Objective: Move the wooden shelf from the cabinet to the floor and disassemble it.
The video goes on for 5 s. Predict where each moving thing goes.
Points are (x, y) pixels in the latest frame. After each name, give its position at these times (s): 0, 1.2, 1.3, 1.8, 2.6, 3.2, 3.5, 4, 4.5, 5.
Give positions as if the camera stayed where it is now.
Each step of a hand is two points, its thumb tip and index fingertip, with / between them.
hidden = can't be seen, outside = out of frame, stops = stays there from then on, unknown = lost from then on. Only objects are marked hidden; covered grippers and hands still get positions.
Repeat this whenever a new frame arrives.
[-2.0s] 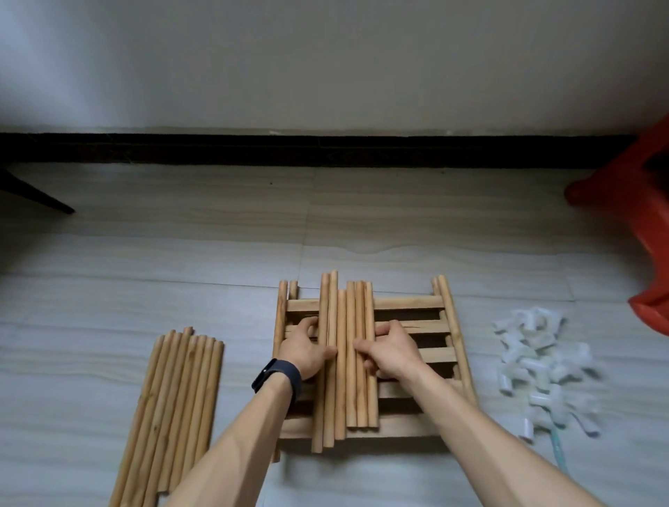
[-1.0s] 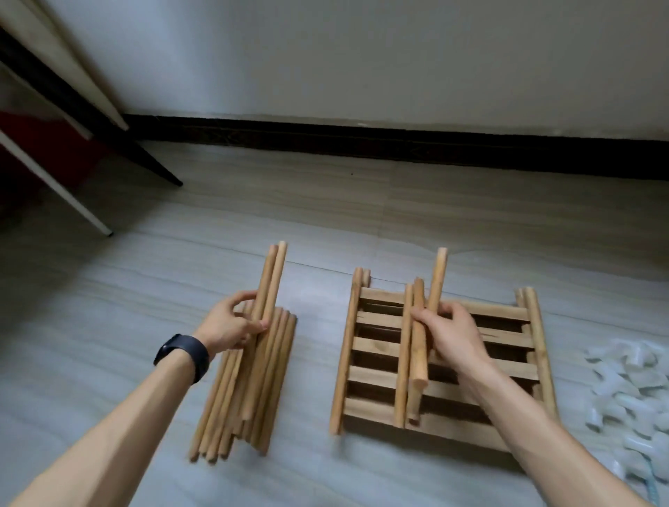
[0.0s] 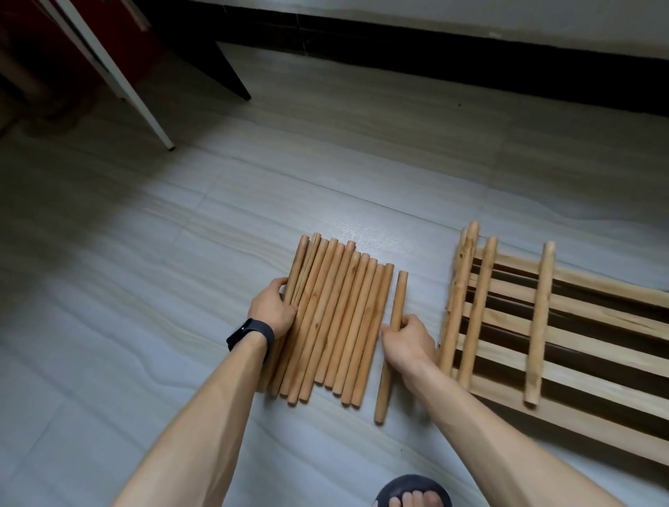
short wooden stick: (477, 313) (477, 313) (477, 313) (456, 314) (321, 314) (342, 309) (342, 314) (344, 319) (345, 320) hidden
short wooden stick: (540, 322) (540, 322) (540, 322) (536, 325) (423, 330) (394, 357) (392, 351) (396, 344) stops
left hand: (293, 304)/(288, 280) (349, 312)/(318, 278) (350, 305)/(320, 271) (490, 305)/(471, 292) (334, 316)/(325, 316) (345, 307)/(336, 301) (347, 312)/(336, 306) (347, 310)/(340, 291) (338, 331)/(328, 292) (396, 334)/(378, 295)
right hand: (389, 322)/(393, 322) (370, 341)/(385, 306) (377, 329)/(384, 296) (534, 316)/(548, 316) (425, 320)/(430, 313) (394, 355)/(407, 332) (396, 355)/(403, 335) (387, 361)/(399, 333) (362, 373)/(385, 321) (442, 347)/(442, 311)

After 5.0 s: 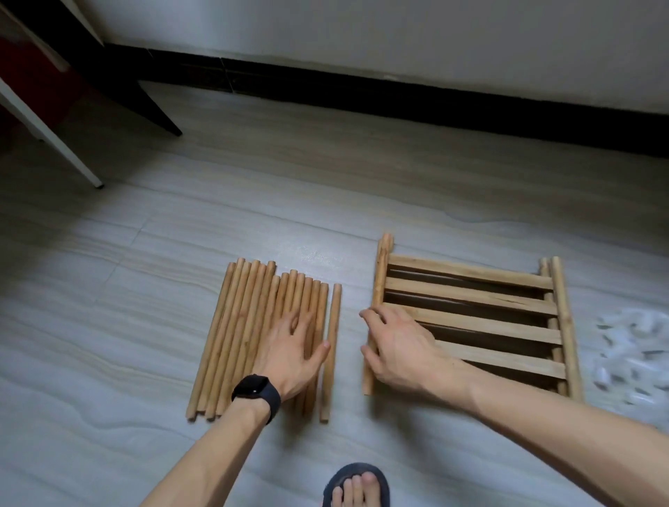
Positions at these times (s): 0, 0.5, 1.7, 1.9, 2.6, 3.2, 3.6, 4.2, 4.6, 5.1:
slatted wooden shelf panel: (473, 325) (468, 321) (466, 206) stops
slatted wooden shelf panel: hidden (468, 333) (475, 307) (467, 357) (466, 353) (470, 209) (468, 191) (472, 196) stops
left hand: (327, 338)/(311, 306) (376, 343)/(376, 340) (373, 344)/(376, 343) (372, 387)/(373, 383) (369, 385)/(366, 365) (383, 229)/(387, 210) (389, 225)/(382, 212) (389, 232)/(385, 237) (388, 231)/(380, 245) (389, 248)/(366, 238)
right hand: (363, 343)/(363, 311) (572, 400)/(564, 401) (570, 407)/(567, 389) (563, 463)/(564, 446) (563, 443)/(559, 429) (550, 260)/(546, 263) (534, 247)/(540, 248) (547, 256)/(541, 267) (547, 255)/(543, 265) (549, 277)/(558, 283)

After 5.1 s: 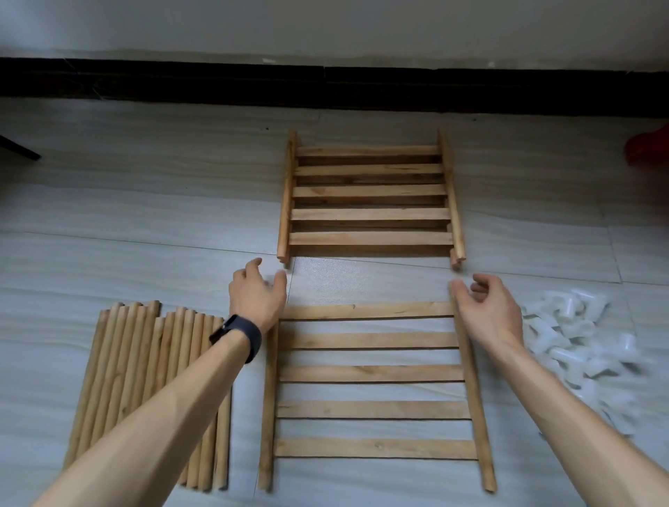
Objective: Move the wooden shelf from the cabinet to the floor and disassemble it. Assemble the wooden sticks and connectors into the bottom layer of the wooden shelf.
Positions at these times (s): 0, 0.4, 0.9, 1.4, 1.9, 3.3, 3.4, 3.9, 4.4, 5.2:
long wooden stick: hidden hidden hidden (85, 404) (74, 407) (275, 219) hidden hidden hidden hidden
left hand: (280, 267)/(258, 257) (320, 428)/(303, 364) (282, 429)/(271, 372) (82, 419)/(67, 403) (68, 420)/(66, 418) (288, 231)/(300, 222) unknown
right hand: (457, 275)/(473, 276) (411, 424)/(422, 372) (403, 442)/(418, 383) (266, 445)/(267, 396) (264, 451)/(257, 394) (664, 325)/(603, 288) unknown

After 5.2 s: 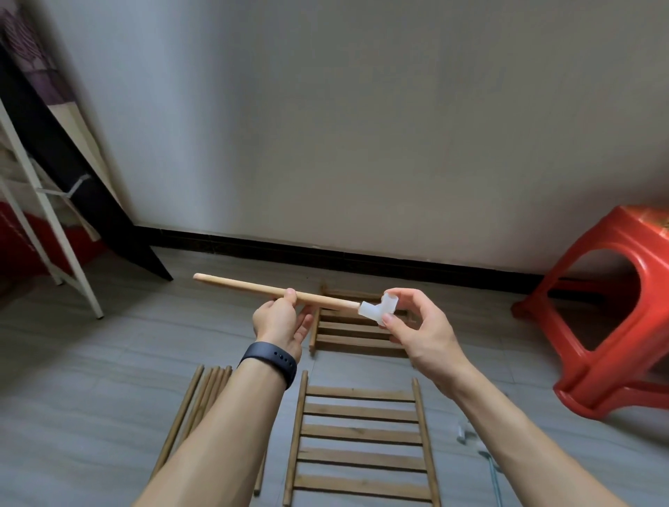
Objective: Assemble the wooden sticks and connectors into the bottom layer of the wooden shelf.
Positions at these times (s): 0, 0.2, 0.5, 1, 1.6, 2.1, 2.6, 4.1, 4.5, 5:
long wooden stick: (282, 293) (277, 286) (281, 285) (285, 308) (332, 333) (321, 297) (325, 285) (360, 293) (357, 307) (355, 314)
white plastic connector: (379, 307) (375, 309) (379, 296) (381, 327) (401, 363) (402, 330) hidden (461, 301) (456, 309) (455, 309)
white plastic connector: hidden hidden hidden hidden hidden (445, 329) (361, 283) (260, 310) (248, 298) (253, 305)
left hand: (293, 293)/(294, 294) (291, 288)/(289, 290) (307, 285)/(308, 288) (317, 316)/(317, 314) (346, 338)/(346, 338) (340, 306)/(349, 296) (369, 277)/(377, 287) (271, 299)/(262, 302) (258, 304)/(248, 299) (255, 300)/(249, 298)
right hand: (384, 314)/(384, 294) (377, 312)/(375, 293) (376, 300)/(381, 281) (465, 364)/(465, 357) (456, 431)/(446, 415) (459, 322)/(459, 315) (380, 270)/(383, 268) (432, 299)/(437, 301) (430, 309)/(430, 309) (428, 312)/(430, 310)

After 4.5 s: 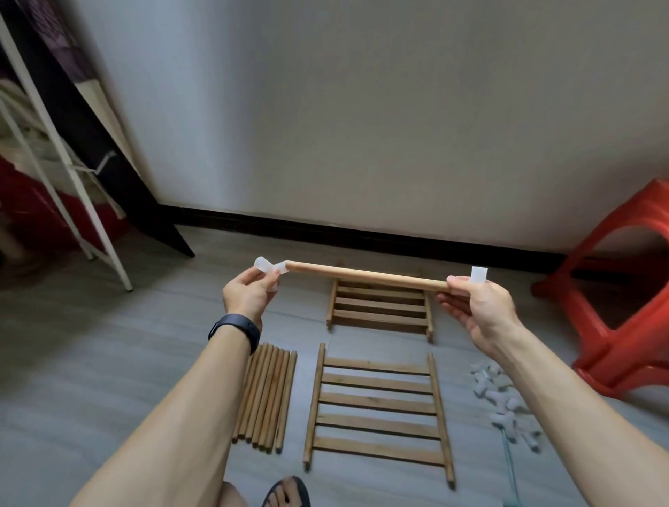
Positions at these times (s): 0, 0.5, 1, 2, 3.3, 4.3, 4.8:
long wooden stick: (376, 277) (374, 284) (371, 289) (361, 283) (368, 275) (386, 362) (381, 493)
white plastic connector: (477, 279) (475, 279) (471, 283) (457, 293) (466, 276) (472, 369) outside
white plastic connector: (270, 268) (275, 274) (271, 279) (268, 264) (275, 264) (304, 346) (303, 479)
left hand: (279, 274)/(270, 269) (277, 270)/(271, 269) (261, 258)/(272, 278) (265, 258)/(266, 263) (269, 262)/(272, 263) (300, 347)/(299, 343) (303, 462)/(303, 464)
right hand: (449, 280)/(450, 280) (447, 282)/(450, 281) (445, 285)/(447, 284) (459, 295)/(445, 296) (474, 268)/(445, 279) (481, 364)/(471, 367) (465, 503)/(460, 501)

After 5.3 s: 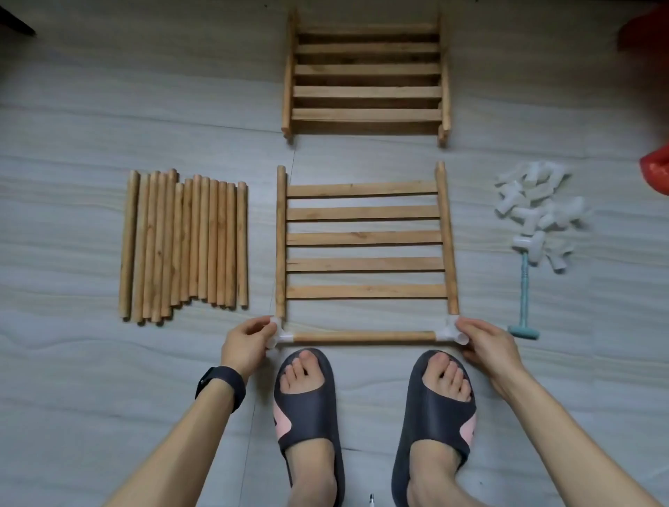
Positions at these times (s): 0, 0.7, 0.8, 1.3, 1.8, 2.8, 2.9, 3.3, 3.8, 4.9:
slatted wooden shelf panel: (365, 237) (365, 237) (365, 237) (365, 237) (365, 237) (365, 237) (365, 237) (365, 237) (365, 225) (369, 211)
long wooden stick: (364, 337) (387, 311) (389, 277) (351, 219) (341, 211) (374, 330) (371, 338) (368, 331) (377, 320) (392, 303)
white plastic connector: (452, 332) (482, 298) (491, 240) (357, 147) (323, 134) (467, 328) (460, 332) (455, 324) (461, 304) (474, 271)
white plastic connector: (278, 333) (296, 323) (301, 294) (339, 252) (340, 254) (290, 326) (288, 338) (281, 332) (292, 329) (316, 324)
left hand: (274, 324)/(272, 319) (293, 314)/(287, 308) (308, 296)/(296, 278) (346, 257)/(335, 241) (345, 256)/(335, 240) (279, 303)/(293, 322) (282, 313)/(286, 322) (274, 319)/(277, 313) (285, 314)/(287, 308) (306, 312)/(307, 306)
right hand: (457, 323)/(452, 322) (477, 271)/(487, 278) (473, 222)/(482, 227) (333, 154)/(333, 148) (314, 145)/(311, 140) (474, 313)/(463, 321) (468, 321)/(461, 324) (461, 315)/(457, 313) (469, 293)/(464, 293) (460, 273)/(483, 261)

